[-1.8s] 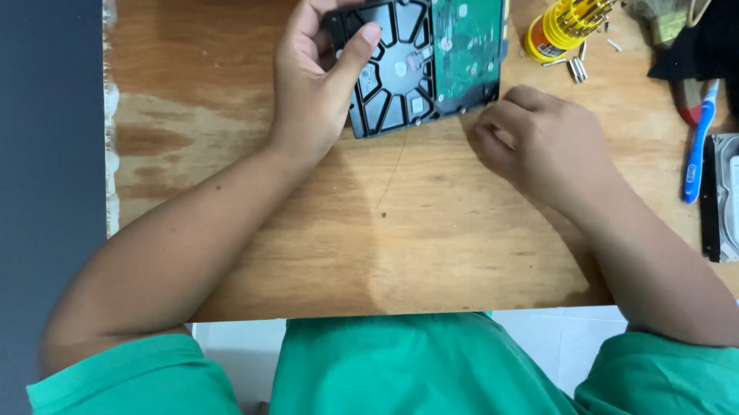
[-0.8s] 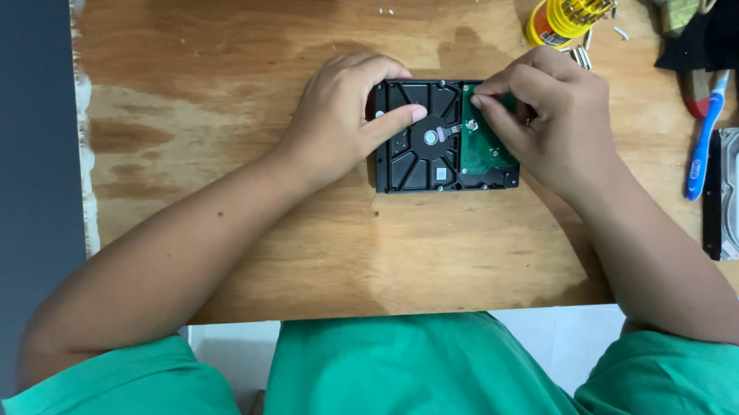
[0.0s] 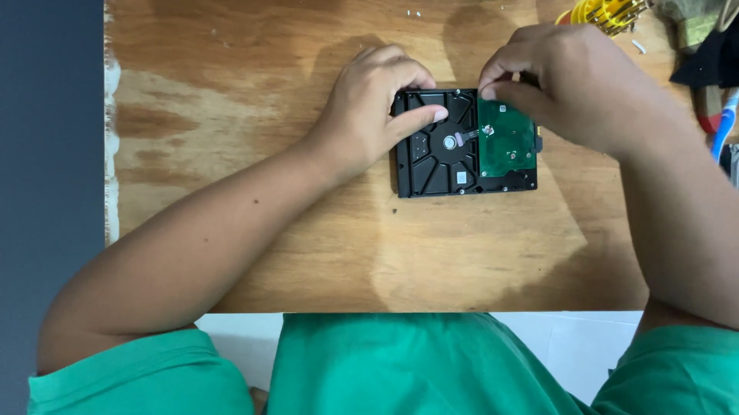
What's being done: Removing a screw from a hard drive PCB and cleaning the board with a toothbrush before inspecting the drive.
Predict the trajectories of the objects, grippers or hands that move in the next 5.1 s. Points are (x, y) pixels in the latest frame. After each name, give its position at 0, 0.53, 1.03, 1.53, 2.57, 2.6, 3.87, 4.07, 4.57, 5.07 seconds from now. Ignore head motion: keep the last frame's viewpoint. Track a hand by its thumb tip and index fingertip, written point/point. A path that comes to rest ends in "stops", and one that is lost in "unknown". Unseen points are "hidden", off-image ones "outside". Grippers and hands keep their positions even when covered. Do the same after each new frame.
black hard drive with green circuit board: (466, 142) (466, 141) (466, 143) (466, 142) (473, 145) (474, 144) (474, 145) (475, 146) (474, 145) (481, 141)
orange and black screwdriver: hidden hidden hidden hidden (618, 65) (607, 66) (564, 57) (559, 59) (556, 59) (550, 59)
left hand: (444, 112)/(431, 89) (445, 113)/(430, 91) (445, 114)/(430, 92) (445, 115)/(429, 91) (480, 86)/(479, 85) (481, 86)/(482, 86) (484, 91)/(476, 91) (485, 92)/(477, 91) (485, 92)/(478, 92) (506, 94)/(504, 74)
right hand: (491, 87)/(483, 92) (493, 84)/(492, 88) (494, 89)/(495, 91) (494, 93)/(494, 94) (579, 52)/(601, 26) (579, 52)/(601, 26) (548, 70)/outside (544, 69)/(591, 0) (542, 67)/(590, 1) (526, 66)/(572, 9)

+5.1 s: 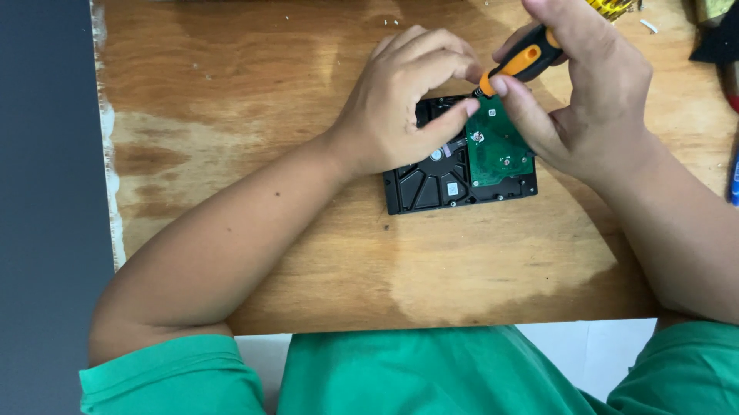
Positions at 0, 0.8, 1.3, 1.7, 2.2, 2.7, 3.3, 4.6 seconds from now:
orange and black screwdriver: (520, 63) (527, 67) (524, 57) (536, 52) (529, 59) (542, 62) (524, 73) (532, 68)
left hand: (479, 103)/(476, 82) (507, 104)/(500, 71) (507, 100)/(501, 66) (505, 92)/(507, 61) (497, 93)/(508, 67) (499, 98)/(510, 69) (450, 90)/(445, 95) (458, 99)/(446, 98)
right hand: (498, 72)/(534, 11) (507, 69)/(543, 30) (528, 53)/(550, 7) (521, 58)/(550, 9) (507, 70)/(539, 27) (506, 83)/(518, 34) (499, 79)/(529, 58) (492, 81)/(524, 69)

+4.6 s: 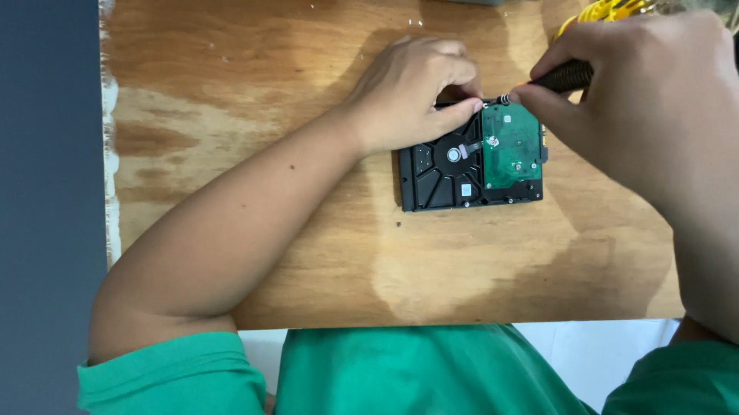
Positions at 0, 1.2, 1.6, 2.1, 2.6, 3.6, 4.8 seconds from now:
orange and black screwdriver: (554, 82) (558, 75) (680, 62) (637, 79) (583, 101) (576, 92) (684, 81)
left hand: (478, 105)/(466, 104) (476, 104)/(464, 107) (487, 109)/(484, 109) stops
right hand: (514, 91)/(546, 82) (525, 87)/(562, 83) (674, 61)/(697, 47) (642, 89)/(659, 70) (573, 104)/(617, 78) (552, 91)/(607, 57) (680, 50)/(730, 64)

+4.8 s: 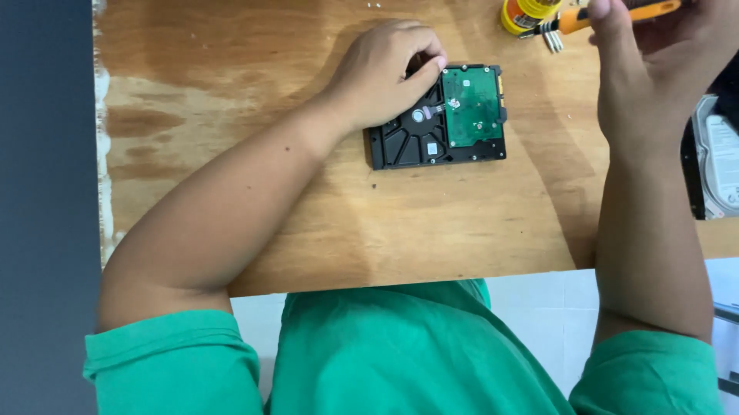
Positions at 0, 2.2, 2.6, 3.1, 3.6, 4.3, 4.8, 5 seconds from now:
black hard drive with green circuit board: (436, 116) (445, 117) (449, 113) (454, 98) (458, 96) (450, 96) (450, 59) (452, 61)
orange and black screwdriver: (600, 16) (512, 48) stops
blue and white toothbrush: hidden outside (531, 68) (539, 46) (554, 63) (489, 74) (518, 80) (465, 100)
tiny silver screw: (446, 71) (446, 71) (459, 66) (467, 53) (477, 65) hidden hidden hidden
left hand: (441, 61)/(438, 68) (416, 187)/(390, 48) (421, 177)/(413, 47) (427, 152)/outside (414, 131)/(410, 46) (413, 131)/(407, 42) (408, 108)/(401, 30) (404, 108)/(407, 43)
right hand: outside (721, 13)/outside (533, 80)/(526, 85) (534, 57)/(519, 64) (561, 68)/(544, 27) (511, 93)/(491, 57) (529, 82)/(548, 93) (521, 126)/(480, 90)

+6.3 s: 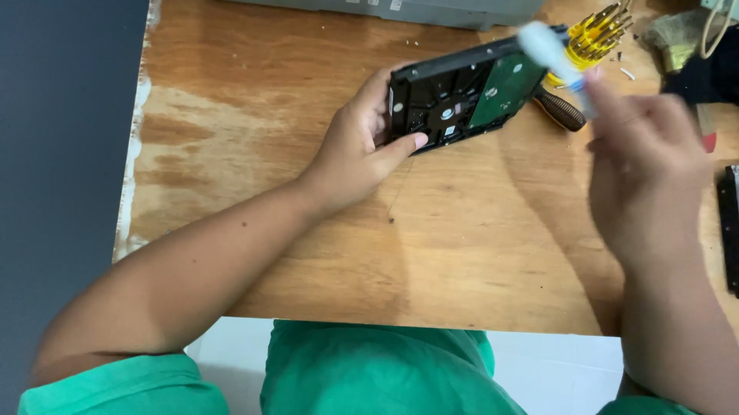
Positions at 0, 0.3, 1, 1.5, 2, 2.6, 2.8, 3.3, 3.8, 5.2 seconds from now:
blue and white toothbrush: (583, 97) (513, 126) (483, 135) (495, 131) (479, 122) (481, 134) (489, 137) (466, 123) (466, 123) (484, 164)
left hand: (426, 138)/(423, 71) (406, 97)/(422, 78) (392, 84)/(421, 81) (394, 83)/(423, 78) (397, 88)/(427, 72) (394, 85)/(423, 73) (395, 82)/(422, 73) (356, 76)/(422, 87) (356, 83)/(414, 66) (388, 78)/(419, 73)
right hand: (612, 126)/(588, 81) (543, 129)/(520, 104) (511, 139)/(483, 119) (522, 134)/(493, 114) (508, 127)/(481, 108) (504, 146)/(479, 123) (510, 147)/(484, 126) (495, 135)/(468, 110) (496, 135)/(468, 113) (510, 174)/(476, 147)

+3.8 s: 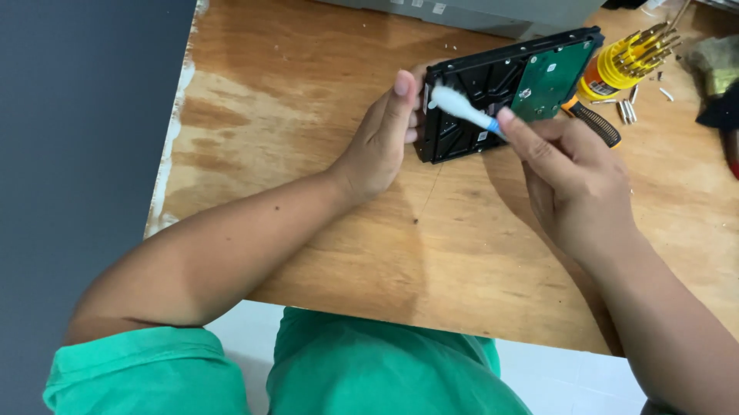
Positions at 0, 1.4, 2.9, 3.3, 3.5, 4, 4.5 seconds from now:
blue and white toothbrush: (501, 129) (514, 172) (525, 178) (530, 169) (545, 172) (549, 175) (571, 159)
tiny silver screw: (533, 59) (527, 53) (523, 50) stops
left hand: (402, 82)/(453, 70) (430, 79)/(460, 77) (429, 79)/(450, 93) (429, 79)/(445, 98) (427, 79)/(443, 99) (428, 78)/(439, 104) (428, 78)/(436, 104)
right hand: (529, 143)/(505, 120) (540, 184)/(508, 154) (558, 187)/(523, 165) (555, 185)/(529, 157) (569, 185)/(541, 161) (575, 185)/(543, 160) (590, 171)/(568, 146)

